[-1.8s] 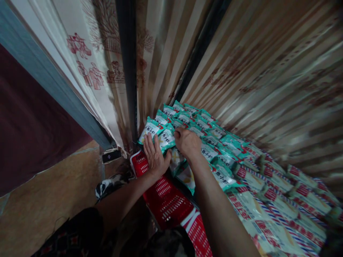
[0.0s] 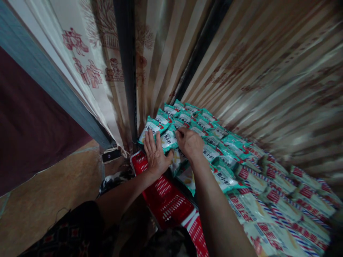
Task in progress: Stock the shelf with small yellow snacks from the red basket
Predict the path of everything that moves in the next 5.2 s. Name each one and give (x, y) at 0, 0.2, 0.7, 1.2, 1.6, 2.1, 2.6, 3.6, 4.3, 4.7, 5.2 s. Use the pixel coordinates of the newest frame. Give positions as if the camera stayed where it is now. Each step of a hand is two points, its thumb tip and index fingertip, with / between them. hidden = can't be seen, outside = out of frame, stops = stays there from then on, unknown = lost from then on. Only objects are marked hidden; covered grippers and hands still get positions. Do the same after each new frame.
teal snack packet: (177, 161) (177, 161) (177, 161) (179, 153) (178, 152) (178, 152) (180, 152) (179, 154) (180, 152) stops
teal snack packet: (188, 178) (188, 178) (188, 178) (197, 168) (196, 167) (196, 167) (198, 167) (199, 170) (209, 178) stops
left hand: (171, 150)/(159, 132) (172, 150)/(160, 132) (178, 152)/(169, 133) (186, 183)/(193, 167) (183, 181)/(191, 166) (175, 175)/(183, 167) (181, 178)/(187, 166) (170, 166)/(176, 156) (155, 139)/(149, 126) (158, 140)/(152, 127) (169, 162)/(174, 149)
right hand: (177, 132)/(177, 134) (178, 132)/(177, 134) (187, 135)/(185, 133) (207, 185)/(204, 174) (196, 187)/(196, 176) (191, 187)/(192, 176) (191, 187)/(191, 176) (196, 193)/(195, 180) (175, 148)/(176, 137) (176, 150)/(178, 137) (170, 166)/(179, 155)

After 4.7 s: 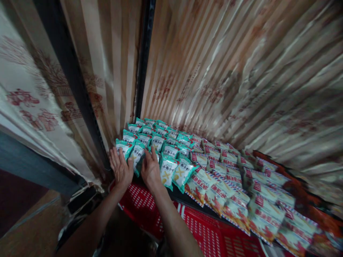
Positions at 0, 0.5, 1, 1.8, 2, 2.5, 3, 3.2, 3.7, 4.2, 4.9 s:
left hand: (130, 158)/(121, 148) (144, 173)/(144, 160) (148, 175)/(147, 161) (149, 177)/(148, 163) (150, 177)/(148, 161) (151, 175)/(147, 160) (151, 173)/(151, 161) (151, 173)/(152, 162) (152, 175)/(153, 163) (165, 188)/(170, 177) (178, 204)/(184, 195)
right hand: (146, 160)/(145, 149) (145, 176)/(150, 163) (155, 164)/(153, 154) (156, 149)/(155, 149) (156, 147)/(155, 147) (156, 144)/(154, 145) (166, 150)/(164, 146) (175, 173)/(173, 169) (171, 180)/(167, 169) (181, 192)/(180, 179) (186, 181)/(185, 170)

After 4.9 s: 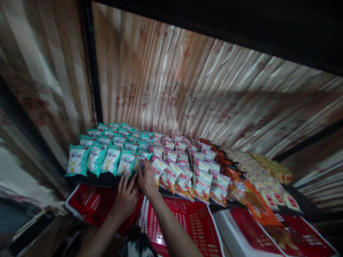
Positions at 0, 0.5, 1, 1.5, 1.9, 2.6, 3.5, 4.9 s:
left hand: (136, 191)/(141, 182) (142, 183)/(148, 172) (146, 182)/(149, 172) (147, 184)/(149, 171) (148, 183)/(148, 171) (147, 182)/(147, 170) (150, 180)/(151, 173) (151, 195)/(155, 181)
right hand: (142, 169)/(142, 160) (152, 175)/(151, 164) (155, 187)/(154, 176) (152, 185)/(152, 175) (151, 185)/(151, 175) (151, 185)/(150, 176) (150, 184)/(151, 174) (154, 184)/(155, 173)

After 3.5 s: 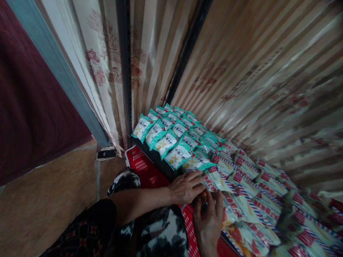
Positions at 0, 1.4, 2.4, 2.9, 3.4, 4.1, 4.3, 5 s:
white snack packet with striped edges: (236, 208) (236, 208) (236, 208) (236, 208) (234, 206) (233, 202) (233, 201) (231, 196)
left hand: (200, 194)/(204, 188) (192, 209)/(205, 199) (197, 207)/(208, 196) (197, 204)/(208, 194) (198, 205)/(210, 195) (201, 206)/(211, 196) (200, 206)/(210, 194) (201, 208)/(214, 200)
right hand: (199, 199)/(204, 189) (205, 203)/(210, 191) (214, 189)/(215, 180) (231, 224)/(242, 216) (226, 220)/(237, 211) (237, 211)/(246, 200) (241, 217)/(246, 201) (234, 210)/(240, 197)

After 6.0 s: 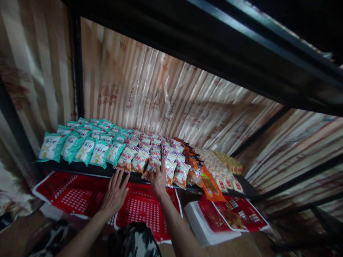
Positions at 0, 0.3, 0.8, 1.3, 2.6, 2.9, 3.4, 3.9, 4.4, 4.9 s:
white snack packet with striped edges: (152, 168) (151, 167) (152, 167) (152, 167) (152, 164) (152, 162) stops
left hand: (125, 187)/(129, 175) (132, 202)/(137, 189) (148, 182)/(150, 178) (153, 172)/(151, 167) (149, 175)/(150, 165) (150, 172)/(150, 164) (150, 174)/(150, 165) (151, 175)/(149, 166) (154, 170)/(154, 159) (152, 171)/(154, 162)
right hand: (154, 171)/(154, 163) (157, 179)/(155, 170) (160, 184)/(156, 175) (165, 186)/(159, 180) (158, 177)/(153, 173) (159, 174)/(155, 170) (159, 174)/(155, 169) (158, 172)/(154, 167) (159, 172)/(155, 168) (158, 170)/(160, 161)

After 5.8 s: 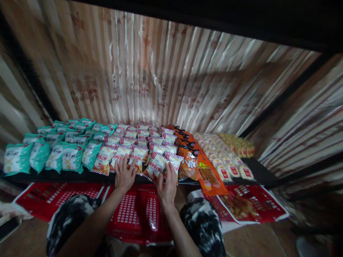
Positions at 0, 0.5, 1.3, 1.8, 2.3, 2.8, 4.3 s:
left hand: (135, 168)/(136, 158) (135, 168)/(136, 158) (135, 169)/(136, 159) (135, 169)/(134, 159) (138, 170)/(137, 160) (140, 169)/(136, 162) (151, 180)/(152, 170)
right hand: (163, 174)/(165, 163) (156, 177)/(159, 165) (153, 178)/(153, 165) (154, 178)/(153, 165) (155, 178)/(153, 165) (155, 177)/(152, 165) (144, 150)/(140, 150)

